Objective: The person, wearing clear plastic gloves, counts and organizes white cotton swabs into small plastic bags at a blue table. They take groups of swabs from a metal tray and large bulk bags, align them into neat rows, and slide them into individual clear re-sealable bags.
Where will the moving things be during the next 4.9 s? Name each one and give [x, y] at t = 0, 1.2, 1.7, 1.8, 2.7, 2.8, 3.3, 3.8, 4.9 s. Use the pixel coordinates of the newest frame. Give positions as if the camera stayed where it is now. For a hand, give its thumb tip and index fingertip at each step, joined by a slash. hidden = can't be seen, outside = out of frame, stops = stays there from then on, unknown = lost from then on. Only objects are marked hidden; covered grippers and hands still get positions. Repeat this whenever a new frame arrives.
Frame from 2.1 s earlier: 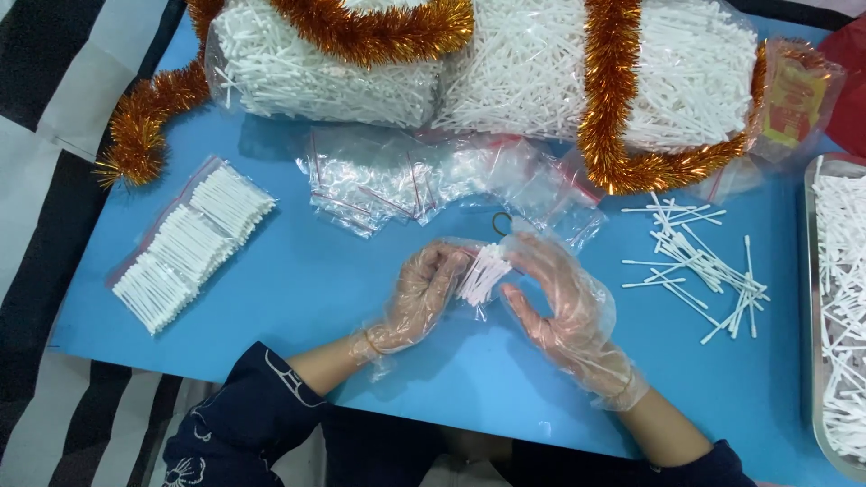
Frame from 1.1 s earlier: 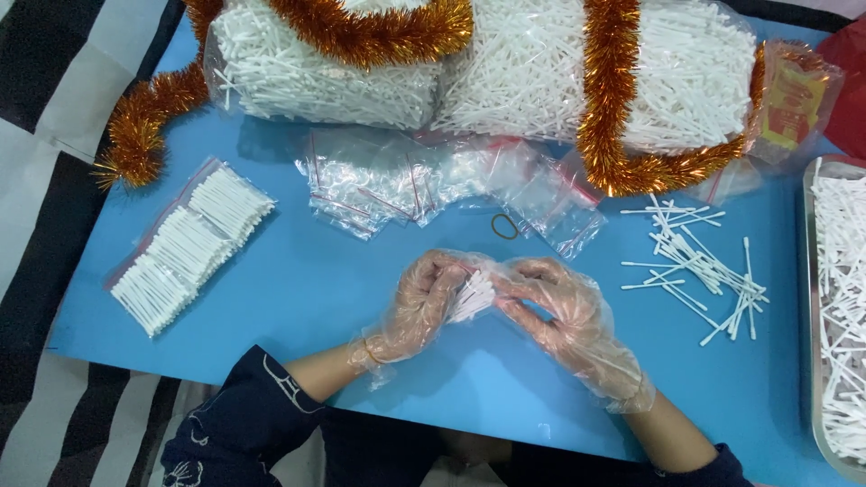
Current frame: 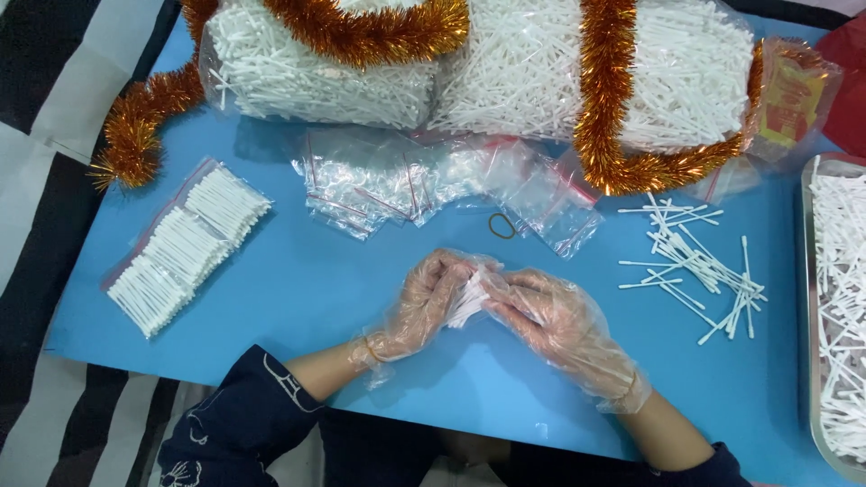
small clear zip bag of cotton swabs: [468, 298] [486, 290] [484, 291] [482, 292] [488, 282] [492, 286] [492, 285] [498, 302] [497, 313]
left hand: [474, 260]/[484, 272] [509, 315]/[493, 305] [519, 315]/[507, 294] [512, 317]/[503, 297] [510, 308]/[493, 305] [498, 301]/[485, 310] [500, 297]/[491, 314] [489, 294]/[486, 313] [490, 290]/[488, 304]
right hand: [493, 307]/[486, 295] [514, 275]/[509, 265] [504, 288]/[514, 270] [501, 290]/[508, 267] [520, 278]/[518, 269] [525, 274]/[523, 265] [505, 288]/[510, 267] [496, 296]/[490, 273] [492, 308]/[480, 284]

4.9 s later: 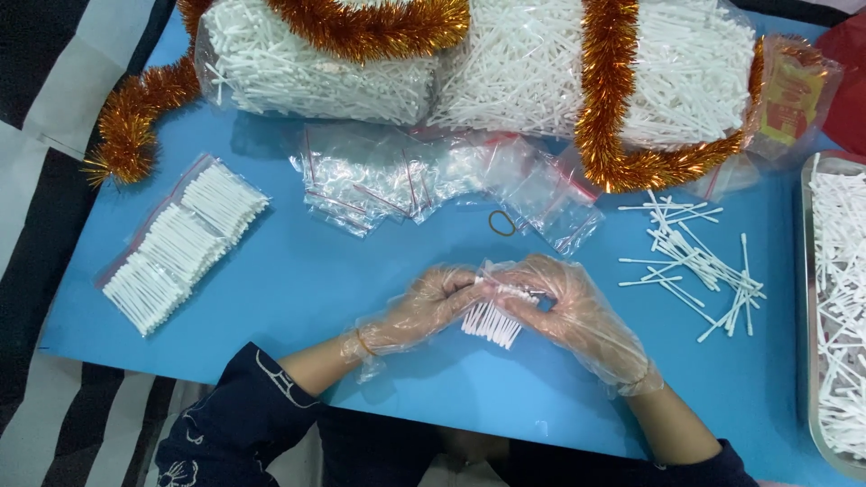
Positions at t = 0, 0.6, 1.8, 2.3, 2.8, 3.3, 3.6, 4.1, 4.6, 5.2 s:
small clear zip bag of cotton swabs: [495, 311] [495, 298] [498, 296] [489, 296] [494, 286] [496, 295] [495, 303] [492, 303] [473, 290] [485, 297]
left hand: [488, 289]/[486, 302] [505, 296]/[489, 301] [499, 295]/[488, 300] [510, 298]/[501, 306] [491, 278]/[482, 273] [492, 286]/[479, 277] [490, 281]/[484, 277] [480, 268]/[473, 274] [473, 252]/[464, 261] [485, 261]/[471, 273]
right hand: [490, 306]/[479, 282] [498, 286]/[489, 266] [513, 277]/[499, 274] [489, 291]/[495, 246] [494, 272]/[475, 264] [481, 283]/[477, 271] [485, 287]/[484, 275] [501, 276]/[503, 281] [507, 276]/[510, 287] [502, 261]/[500, 286]

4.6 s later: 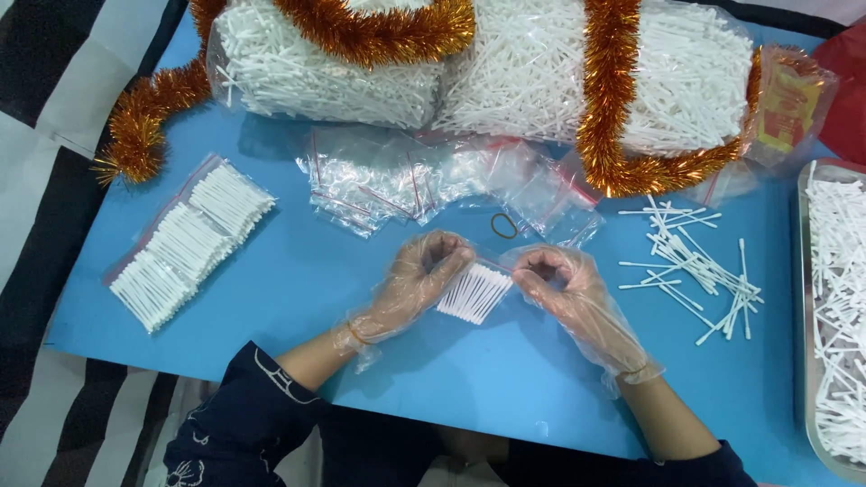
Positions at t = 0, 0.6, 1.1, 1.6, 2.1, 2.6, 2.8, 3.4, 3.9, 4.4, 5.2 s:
small clear zip bag of cotton swabs: [475, 291] [487, 296] [487, 321] [472, 313] [456, 324] [400, 305] [343, 277] [209, 193] [155, 249] [172, 274] [167, 281]
left hand: [475, 253]/[466, 262] [486, 262]/[473, 274] [493, 285]/[485, 294] [471, 275]/[464, 292] [463, 338]/[452, 320] [390, 322]/[385, 312] [310, 284]/[312, 281] [129, 220]/[70, 186] [36, 262]/[41, 254] [85, 298]/[76, 290] [239, 344]/[234, 330]
right hand: [508, 277]/[511, 287] [504, 261]/[501, 286] [487, 289]/[492, 297] [501, 284]/[501, 306] [455, 334]/[449, 318] [375, 303]/[387, 328] [268, 302]/[292, 290] [181, 187]/[180, 159] [96, 239]/[105, 222] [137, 281]/[128, 240] [205, 325]/[181, 292]

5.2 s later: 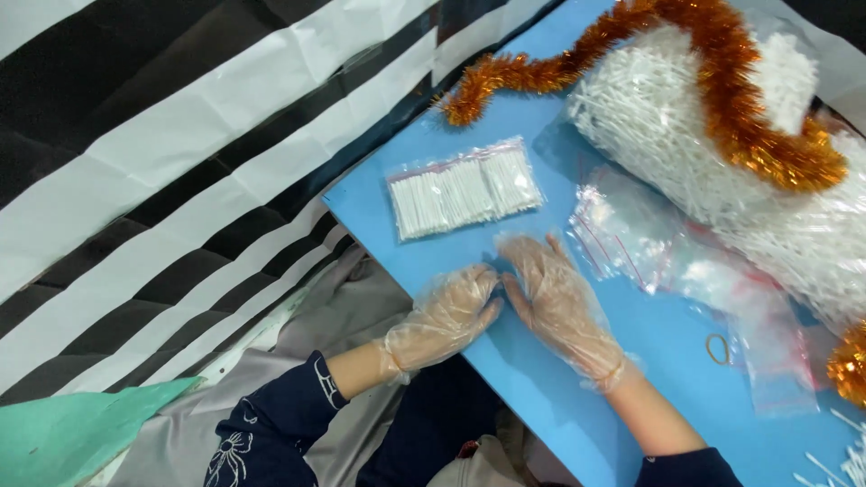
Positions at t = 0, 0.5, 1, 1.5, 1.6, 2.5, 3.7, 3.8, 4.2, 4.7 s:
left hand: [499, 306]/[492, 290] [609, 404]/[623, 369] outside outside outside/[865, 471] outside outside outside outside outside
right hand: [497, 278]/[505, 246] [611, 398]/[624, 359] outside outside outside outside outside outside outside outside

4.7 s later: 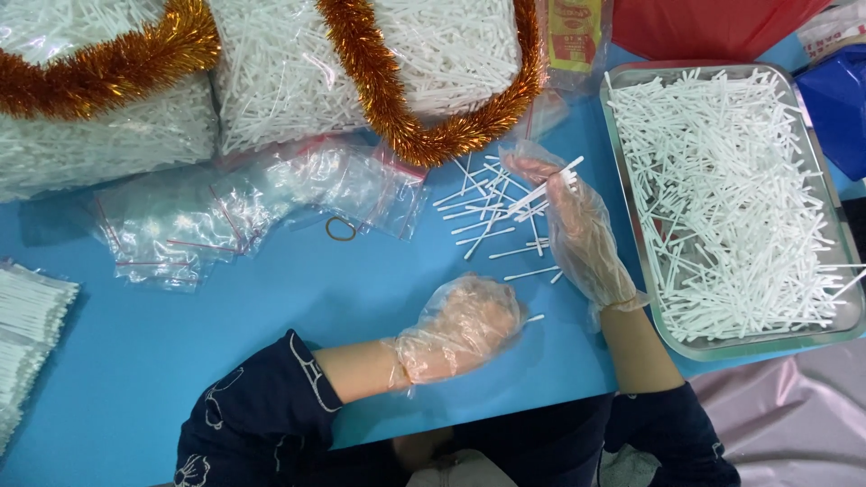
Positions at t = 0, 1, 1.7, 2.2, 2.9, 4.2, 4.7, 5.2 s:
small bunch of white cotton swabs: [547, 187] [499, 254] [462, 266] [465, 264] [443, 237] [444, 269] [445, 272] [504, 222]
left hand: [505, 327]/[496, 326] [505, 265]/[515, 267] [462, 277]/[455, 303] [460, 274]/[472, 283] [433, 249]/[445, 259] [452, 273]/[463, 273] [448, 285]/[449, 302] [481, 250]/[491, 210]
right hand: [552, 175]/[512, 169] [481, 253]/[461, 211] [460, 274]/[452, 229] [471, 242]/[478, 236] [445, 279]/[435, 272] [437, 273]/[419, 260] [432, 266]/[428, 284] [480, 225]/[476, 212]

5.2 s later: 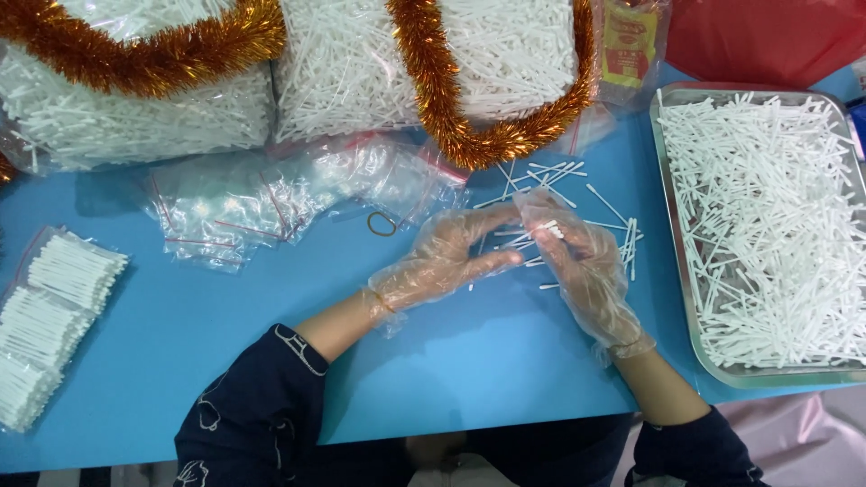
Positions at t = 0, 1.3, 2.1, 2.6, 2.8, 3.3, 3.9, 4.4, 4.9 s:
small bunch of white cotton swabs: [549, 231] [450, 306] [347, 289] [324, 296] [322, 290] [333, 291] [347, 279] stops
left hand: [531, 256]/[543, 218] [453, 319]/[461, 317] [349, 311]/[345, 316] [307, 297]/[306, 287] [300, 301]/[301, 282] [312, 307]/[313, 283] [447, 286]/[434, 272] [491, 271]/[489, 253] [479, 256]/[481, 254]
right hand: [527, 232]/[523, 219] [454, 318]/[439, 286] [318, 283]/[315, 279] [290, 273]/[288, 257] [320, 259]/[307, 248] [337, 308]/[340, 298] [496, 239]/[468, 208] [535, 248]/[513, 212] [534, 233]/[530, 220]

